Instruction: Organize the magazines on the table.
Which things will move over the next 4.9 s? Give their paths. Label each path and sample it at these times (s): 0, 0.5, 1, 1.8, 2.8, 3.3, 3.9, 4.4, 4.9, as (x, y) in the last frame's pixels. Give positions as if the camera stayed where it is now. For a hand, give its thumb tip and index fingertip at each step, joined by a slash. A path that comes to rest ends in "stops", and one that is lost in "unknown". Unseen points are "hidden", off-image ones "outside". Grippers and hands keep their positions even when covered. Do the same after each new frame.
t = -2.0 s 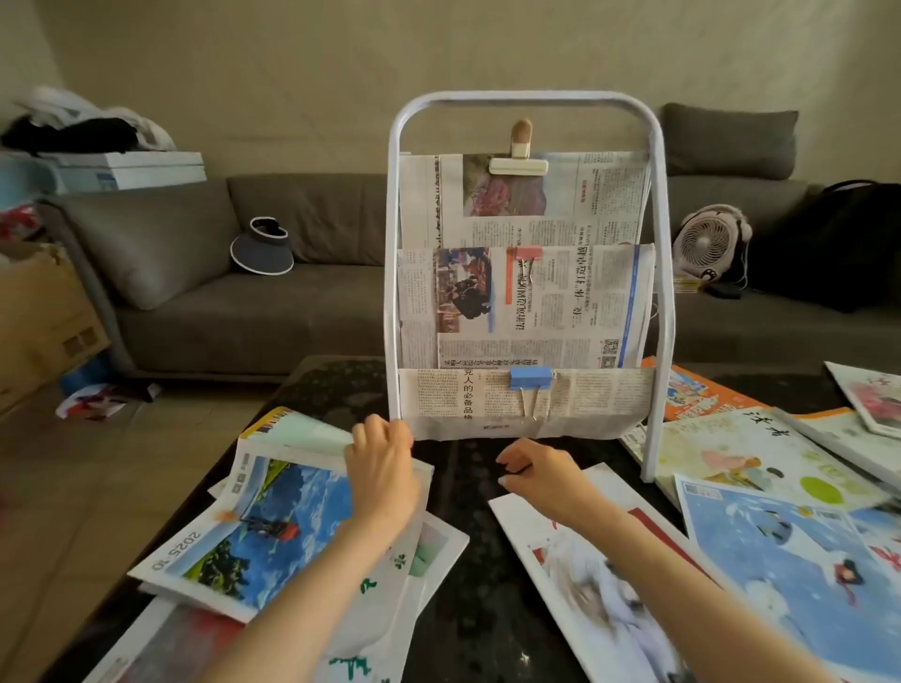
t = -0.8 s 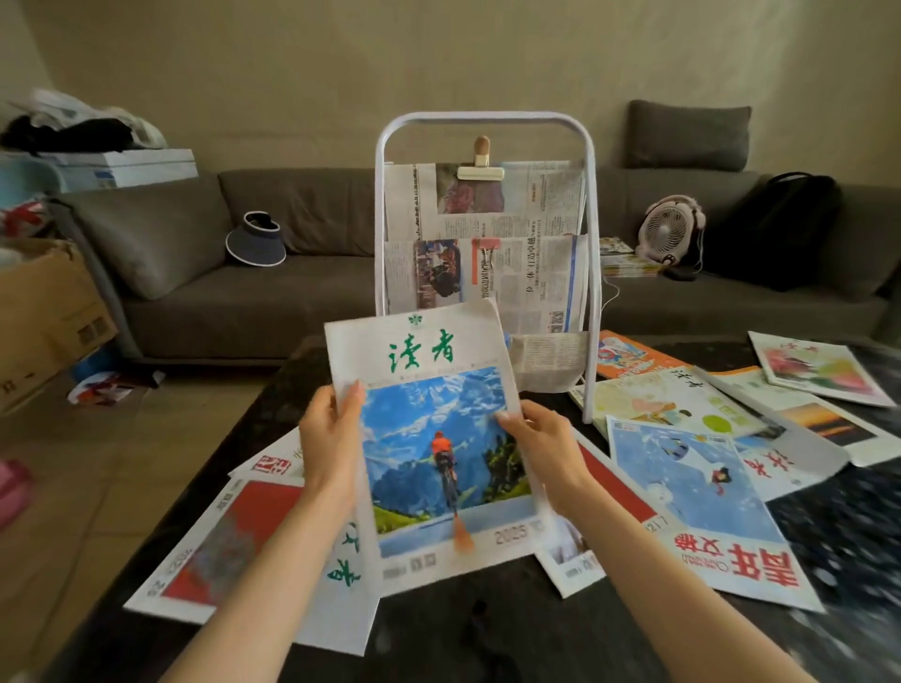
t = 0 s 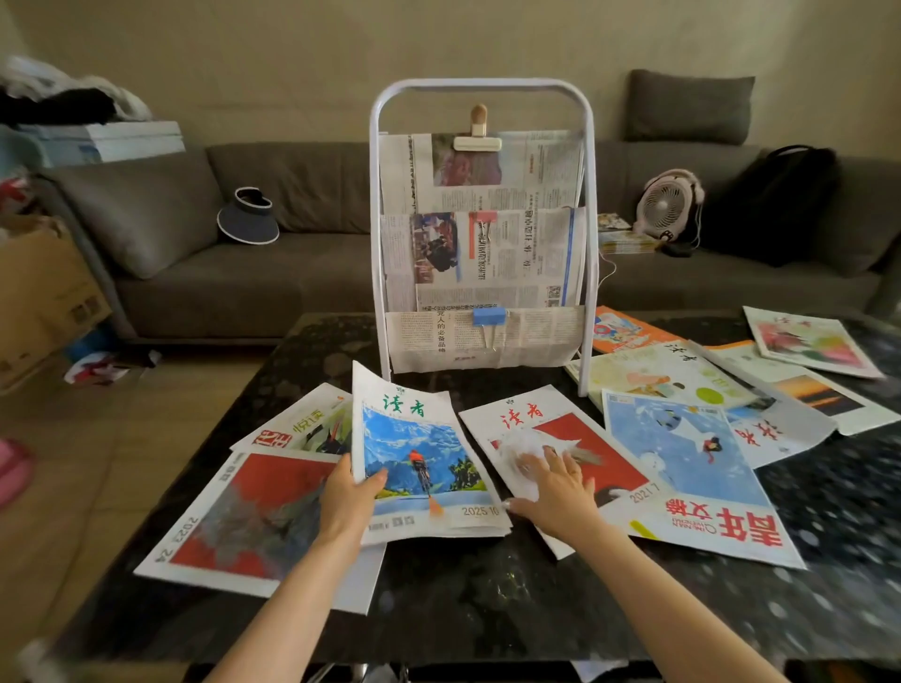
magazine with cyclist cover: (420, 459) (423, 468) (416, 480) (487, 601) hidden hidden hidden hidden hidden
magazine with white horse cover: (556, 458) (558, 459) (516, 491) (473, 497) (493, 523) stops
blue magazine with snowman cover: (693, 472) (693, 472) (693, 472) (693, 472) (693, 472) (693, 472) (681, 478) (687, 432) (600, 405)
left hand: (385, 473)/(375, 458) (375, 463)/(374, 459) (449, 493)/(434, 474) (420, 498)/(419, 460) (439, 503)/(431, 461) (535, 477)/(546, 475) (640, 494)/(620, 477) (633, 420)/(631, 360) (569, 352)/(558, 352)
right hand: (505, 499)/(522, 454) (519, 498)/(524, 465) (500, 461)/(487, 459) (535, 479)/(524, 463) (556, 527)/(574, 523) (695, 480)/(708, 484) (751, 514)/(763, 517) (765, 424)/(760, 410) (692, 345)/(723, 273)

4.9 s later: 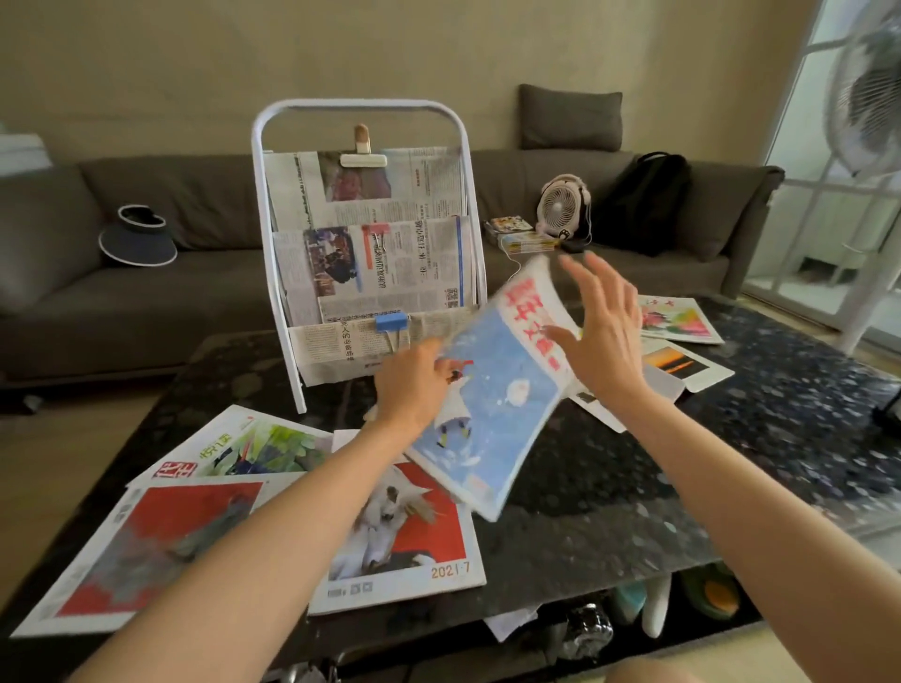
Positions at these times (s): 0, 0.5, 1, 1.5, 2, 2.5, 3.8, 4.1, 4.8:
magazine with white horse cover: (398, 518) (398, 518) (398, 518) (398, 518) (399, 509) (398, 483) (366, 546) (328, 551) (328, 551)
blue magazine with snowman cover: (486, 391) (487, 425) (500, 469) (553, 489) stops
magazine with red and grey cover: (162, 549) (162, 549) (162, 549) (162, 549) (162, 549) (162, 549) (162, 549) (162, 549) (182, 564)
left hand: (450, 348)/(443, 349) (437, 427)/(444, 435) (458, 490)/(446, 470) (351, 504)/(301, 506) (344, 496)/(318, 490) (349, 476)/(334, 473) (391, 607)/(378, 518) (369, 563)/(353, 502) (263, 487)/(257, 462)
right hand: (549, 332)/(564, 269) (529, 436)/(536, 426) (542, 474)/(544, 474) (599, 487)/(601, 486) (543, 466)/(535, 449) (466, 479)/(464, 479) (449, 515)/(479, 487) (440, 518)/(470, 468) (378, 500)/(373, 456)

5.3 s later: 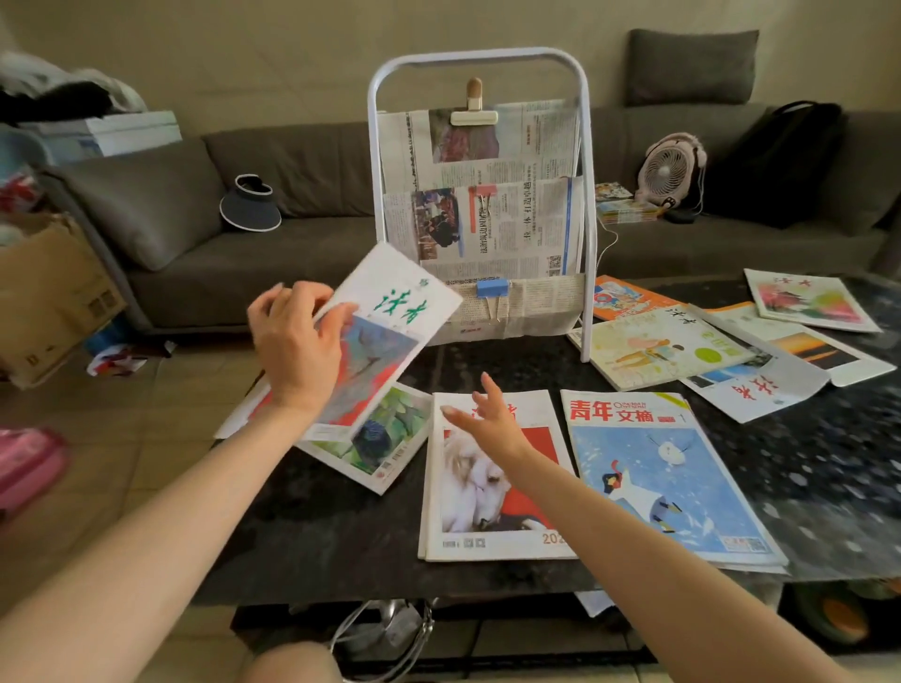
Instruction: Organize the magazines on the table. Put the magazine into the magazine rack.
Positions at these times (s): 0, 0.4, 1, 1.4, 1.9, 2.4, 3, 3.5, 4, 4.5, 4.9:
magazine with red and grey cover: (352, 355) (465, 387) (504, 471) (500, 464) stops
green magazine with dark bird cover: (363, 437) (363, 437) (363, 437) (350, 425) (331, 418) (342, 458) (343, 470) (326, 470) stops
left hand: (345, 297)/(323, 301) (426, 356)/(403, 330) (469, 474)/(434, 444) (399, 470)/(359, 437) (294, 517)/(304, 486) (288, 543)/(289, 528) (387, 562)/(389, 501) (522, 452)/(523, 419) (636, 412)/(627, 381) (648, 431)/(625, 376) (648, 430)/(627, 377)
right hand: (443, 405)/(482, 374) (516, 387)/(512, 393) (551, 446)/(568, 421) (531, 452)/(541, 421) (516, 457)/(523, 432) (497, 477)/(499, 439) (497, 485)/(509, 447) (576, 425)/(583, 390) (661, 368)/(693, 363) (660, 359)/(691, 360) (657, 352)/(667, 360)

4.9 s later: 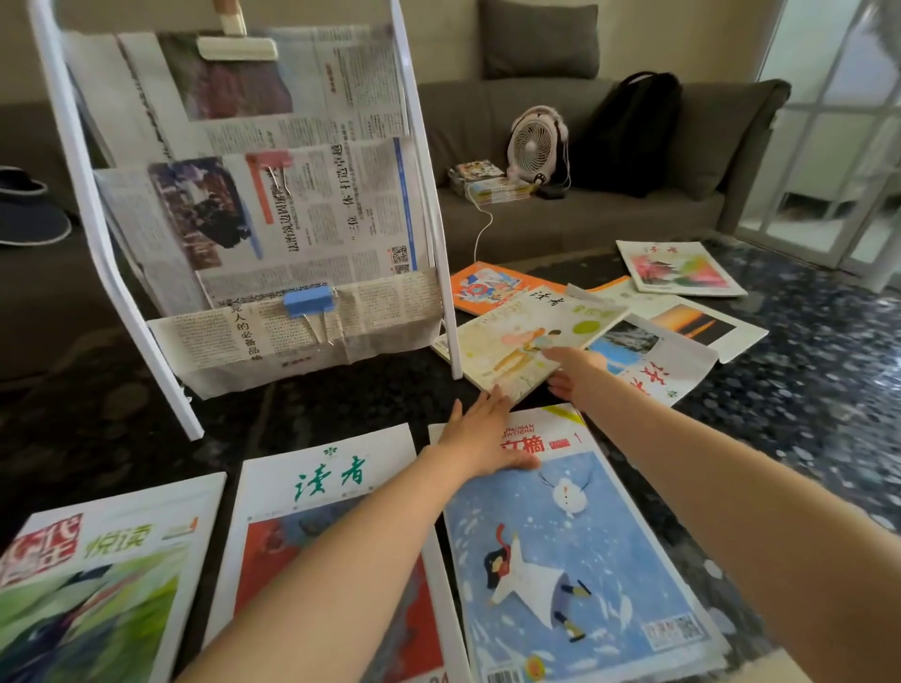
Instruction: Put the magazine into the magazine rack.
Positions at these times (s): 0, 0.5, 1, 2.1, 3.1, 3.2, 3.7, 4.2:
pale green magazine with couple cover: (532, 338) (548, 307) (610, 409) (633, 473) (735, 513) (710, 509) stops
magazine with yellow bird cover: (641, 355) (641, 355) (641, 355) (641, 355) (606, 345) (604, 341) (597, 344) (596, 345)
left hand: (539, 460)/(509, 391) (509, 423)/(480, 381) (522, 475)/(511, 474) (561, 530)/(531, 502) (625, 441)/(607, 396) (615, 420)/(601, 383) (586, 417)/(580, 398) (610, 463)/(592, 411)
right hand: (539, 353)/(552, 359) (588, 340)/(591, 330) (694, 423)/(679, 405) (687, 465)/(689, 458) (700, 356)/(724, 342) (702, 350)/(726, 340) (707, 333)/(686, 337) (714, 359)/(700, 376)

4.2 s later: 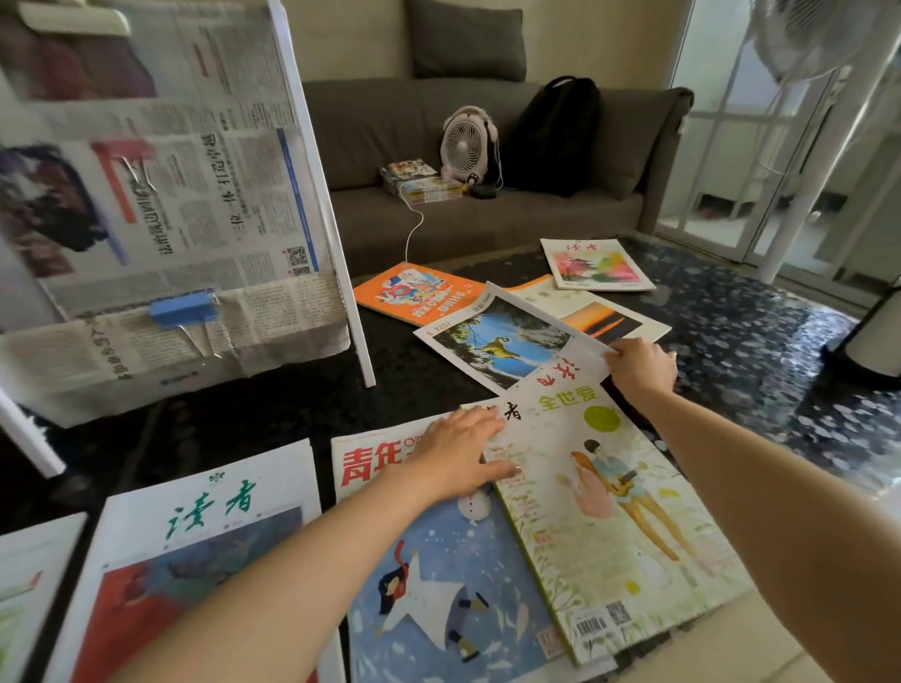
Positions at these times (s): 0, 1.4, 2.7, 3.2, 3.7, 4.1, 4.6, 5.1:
magazine with yellow bird cover: (510, 344) (267, 377) (200, 636) (212, 629) (209, 598) stops
left hand: (519, 465)/(505, 412) (199, 386)/(195, 398) outside/(134, 578) (218, 676)/(179, 563) (379, 425)/(379, 383) (420, 432)/(420, 402) stops
right hand: (622, 352)/(610, 370) (399, 296)/(446, 263) (280, 656)/(258, 538) (259, 654)/(260, 542) (435, 367)/(454, 345) (452, 350)/(476, 323) (460, 333)/(478, 331) (476, 316)/(479, 310)

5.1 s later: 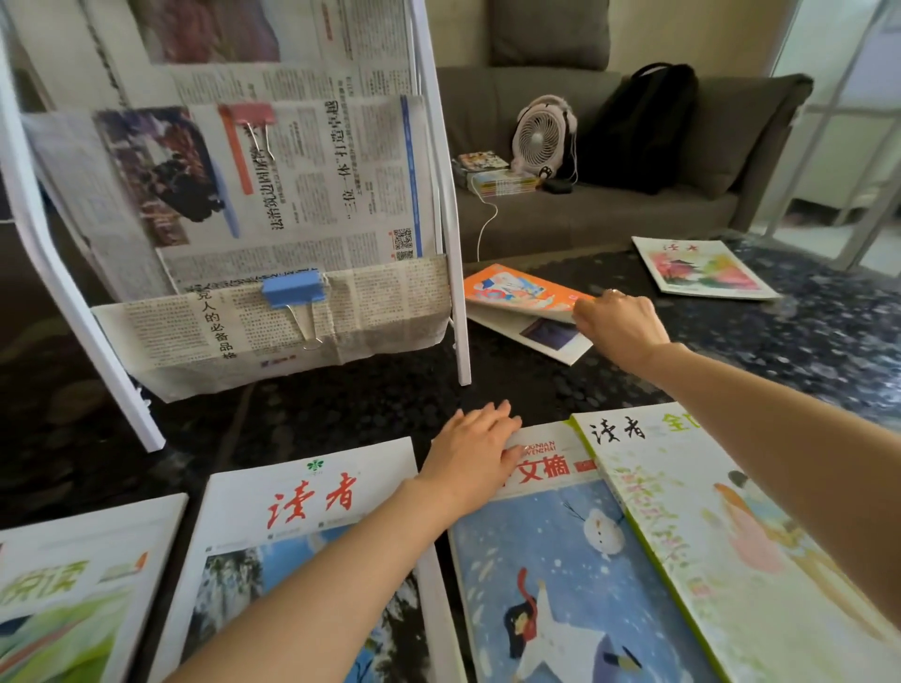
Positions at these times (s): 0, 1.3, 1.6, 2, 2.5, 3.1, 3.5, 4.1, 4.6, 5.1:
orange magazine: (524, 296) (641, 230) (762, 257) (611, 269) (592, 322) (538, 354) (544, 359) stops
left hand: (521, 442)/(520, 408) (558, 353)/(501, 255) (588, 331)/(538, 286) (533, 317)/(508, 308) (576, 440)/(542, 357) (580, 476)/(533, 395) (595, 426)/(590, 392) (594, 335)/(600, 320) (599, 335)/(602, 325) (598, 342)/(602, 334)
right hand: (585, 316)/(586, 309) (684, 133)/(673, 121) (718, 57)/(699, 39) (665, 307)/(676, 300) (642, 365)/(631, 348) (595, 369)/(604, 342) (620, 357)/(626, 322) (649, 311)/(659, 300) (634, 293)/(648, 292) (636, 314)/(668, 313)

